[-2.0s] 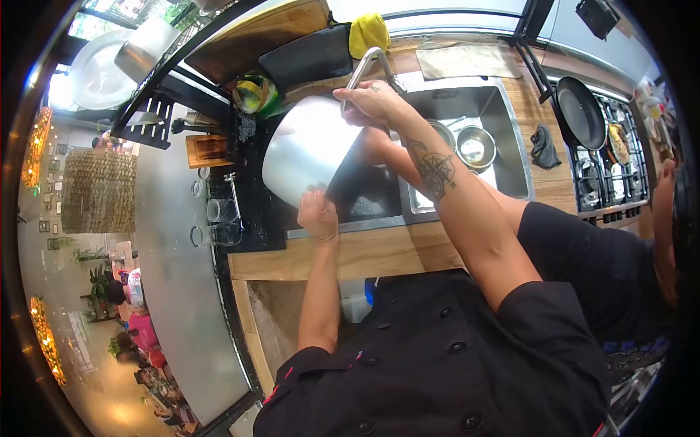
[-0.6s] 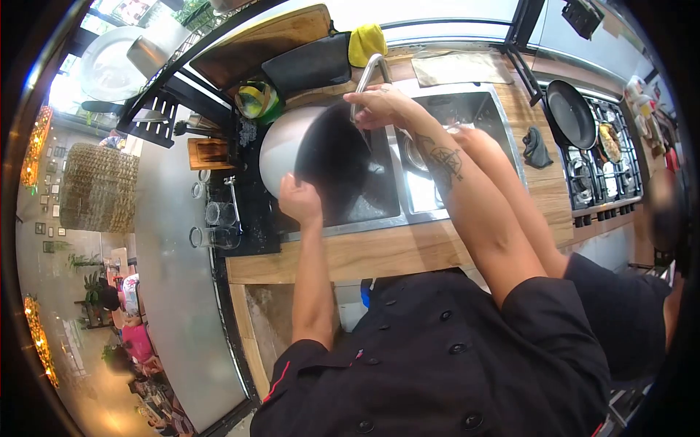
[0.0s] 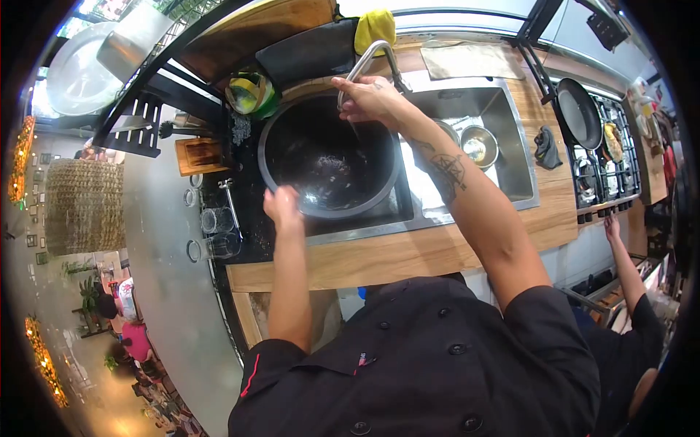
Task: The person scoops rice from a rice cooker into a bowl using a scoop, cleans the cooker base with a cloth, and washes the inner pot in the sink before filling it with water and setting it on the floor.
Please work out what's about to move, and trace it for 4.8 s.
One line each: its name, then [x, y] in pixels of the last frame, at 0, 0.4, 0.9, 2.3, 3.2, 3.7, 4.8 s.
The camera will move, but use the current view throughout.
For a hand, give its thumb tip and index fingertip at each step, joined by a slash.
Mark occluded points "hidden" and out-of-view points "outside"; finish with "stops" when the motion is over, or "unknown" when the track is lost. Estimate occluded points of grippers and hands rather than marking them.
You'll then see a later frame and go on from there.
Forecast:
curved chrome faucet spout: [364, 60] [354, 63] [365, 67] [360, 67] [354, 70] [348, 74] [355, 65]
yellow-green sponge: [245, 96] [245, 96] [245, 96] [339, 163] [370, 197] [371, 197] [318, 194]
left hand: [287, 192]/[286, 186] [312, 203]/[311, 204] [259, 134]/[258, 143] [343, 168]/[341, 160] [364, 200]/[362, 196] [364, 201]/[363, 190] [342, 185]/[335, 180]
right hand: [334, 81]/[341, 96] [331, 79]/[337, 95] [351, 97]/[357, 102] [341, 95]/[348, 104] [335, 98]/[341, 102] [331, 98]/[337, 101] [330, 97]/[340, 101]

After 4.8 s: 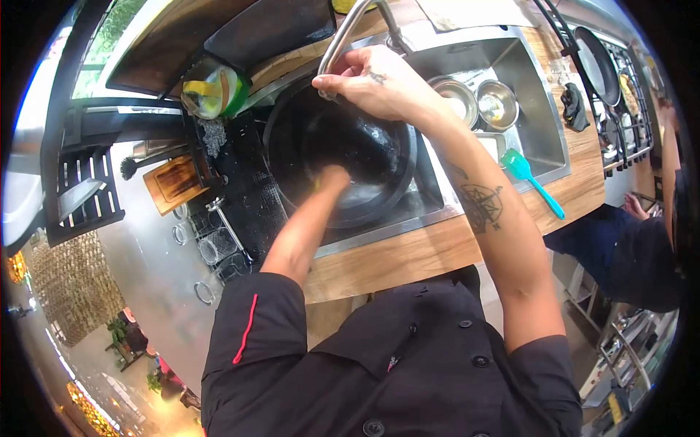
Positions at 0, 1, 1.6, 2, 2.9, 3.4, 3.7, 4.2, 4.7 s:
curved chrome faucet spout: [346, 31] [337, 32] [331, 35] [321, 49] [315, 56] [317, 51] [318, 53] [314, 61] [314, 58]
yellow-green sponge: [320, 181] [349, 113] [372, 183] [329, 156] [288, 106] [284, 90] [286, 91] [359, 215] hidden
left hand: [347, 168]/[337, 162] [372, 122]/[368, 111] [369, 180]/[362, 176] [330, 161]/[325, 149] [290, 88]/[297, 92] [304, 86]/[290, 89] [303, 80]/[299, 83] [356, 224]/[341, 224] [395, 157]/[389, 145]
right hand: [318, 83]/[333, 84] [313, 81]/[330, 78] [310, 80]/[326, 75] [308, 84]/[323, 78] [305, 77]/[328, 80] [304, 85]/[318, 72] [308, 82]/[320, 73] [303, 78]/[321, 83] [305, 77]/[320, 83]

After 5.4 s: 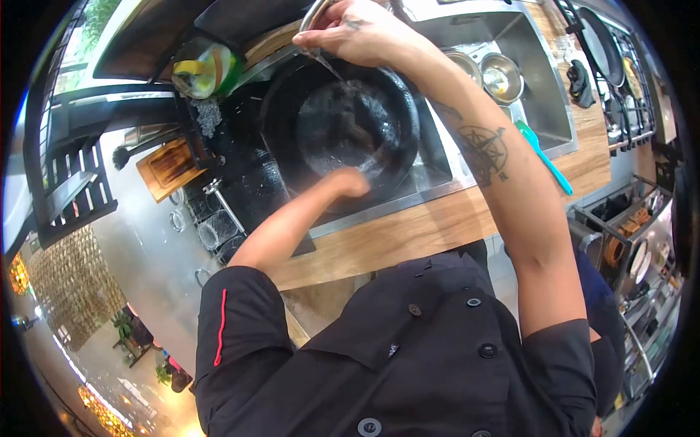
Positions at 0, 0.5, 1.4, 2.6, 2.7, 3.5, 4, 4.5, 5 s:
large rice cooker inner pot: [340, 131] [340, 131] [340, 131] [340, 131] [340, 131] [340, 131] [339, 132] [353, 113] [323, 121]
curved chrome faucet spout: [314, 12] [308, 16] [310, 10] outside outside outside stops
yellow-green sponge: hidden hidden hidden [258, 84] [169, 76] [201, 70] stops
left hand: [368, 185]/[362, 182] [336, 112]/[329, 111] [389, 144]/[386, 144] [263, 96]/[255, 88] [189, 80]/[189, 69] [303, 121]/[281, 106] [274, 96]/[260, 99] [297, 109]/[291, 116] [348, 163]/[347, 158]
right hand: [299, 40]/[316, 45] [296, 55]/[310, 41] [294, 43]/[315, 40] [317, 45]/[335, 50] [319, 45]/[337, 47] [436, 96]/[450, 75] [397, 150]/[412, 147] [275, 188]/[305, 175] [228, 217]/[233, 210]

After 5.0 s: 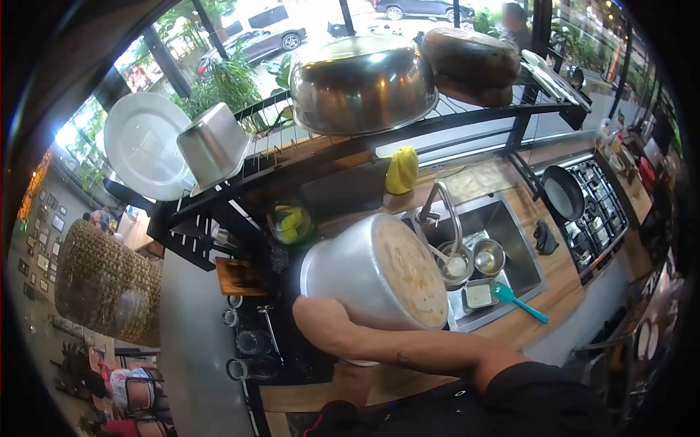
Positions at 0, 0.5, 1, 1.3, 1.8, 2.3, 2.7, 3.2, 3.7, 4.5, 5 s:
large rice cooker inner pot: [370, 282] [396, 298] [401, 316] [418, 300] [436, 278] [423, 286] [439, 279] [458, 271] [447, 273] [428, 263] [431, 270]
left hand: [377, 316]/[375, 315] [349, 292]/[344, 287] [336, 273]/[335, 262] [350, 252]/[344, 238] [380, 252]/[372, 240] [435, 228]/[423, 212] [431, 228]/[415, 216] [440, 215]/[428, 205] [428, 208]/[412, 200] [414, 191]/[398, 181] [422, 194]/[408, 183]
right hand: [304, 316]/[308, 314] [366, 277]/[382, 281] [476, 303]/[474, 311] [491, 292]/[487, 302] [496, 266]/[500, 263] [429, 273]/[414, 258] [415, 338]/[412, 321] [418, 292]/[410, 275] [432, 319]/[411, 331] [419, 322]/[410, 332] [407, 264]/[378, 273]

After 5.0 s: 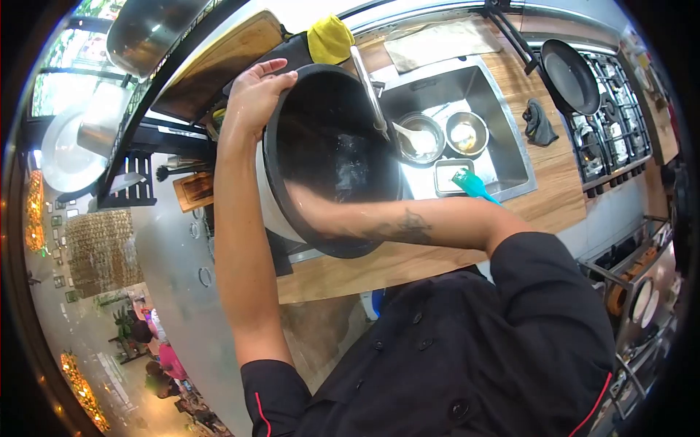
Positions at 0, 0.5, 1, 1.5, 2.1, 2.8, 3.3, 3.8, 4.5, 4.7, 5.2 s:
large rice cooker inner pot: [331, 162] [331, 160] [328, 164] [331, 164] [321, 182] [330, 178] [365, 168] [358, 167] [365, 162] stops
left hand: [296, 74]/[287, 64] [295, 70]/[289, 64] [284, 79]/[275, 70] [291, 76]/[278, 72] [261, 111]/[252, 116] [240, 122]/[239, 131] [288, 124]/[283, 124] [424, 189]/[435, 156] [345, 125]/[344, 128] [222, 127]/[223, 126] [233, 160]/[226, 163]
right hand: [290, 161]/[276, 171] [327, 119]/[297, 110] [309, 225]/[318, 235] [273, 171]/[280, 133] [360, 220]/[350, 187] [409, 135]/[408, 133] [440, 141]/[441, 134] [428, 138]/[431, 137] [442, 138]/[444, 138] [443, 137]/[447, 142] [446, 134]/[450, 137]

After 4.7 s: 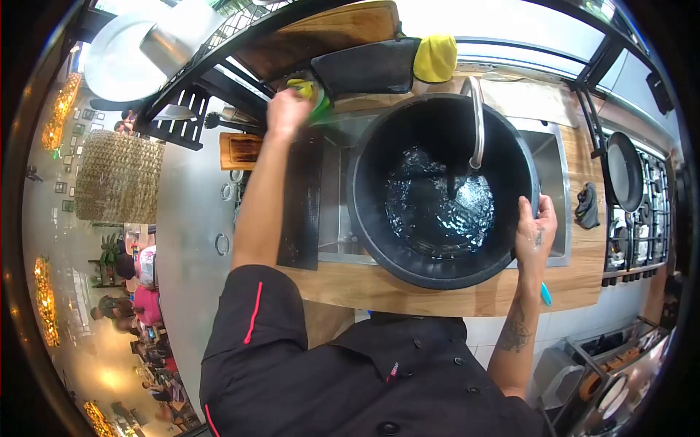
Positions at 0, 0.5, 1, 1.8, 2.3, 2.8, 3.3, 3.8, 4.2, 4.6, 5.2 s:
large rice cooker inner pot: [443, 191] [446, 191] [455, 195] [478, 200] [480, 202] [463, 200] [463, 202] [456, 197] [451, 200] [446, 197] [434, 190]
steel wool scrubber: [287, 133] [289, 128] [444, 171] [435, 159] [412, 174] [463, 219] [446, 183] [430, 151] [425, 165] [423, 154] [277, 149]
left hand: [302, 97]/[301, 97] [294, 135]/[285, 135] [433, 186]/[427, 174] [459, 191]/[454, 176] [420, 181]/[409, 172] [464, 210]/[471, 200] [406, 239]/[402, 230] [451, 174]/[443, 163] [434, 196]/[435, 179] [441, 175]/[432, 157] [281, 140]/[272, 131]

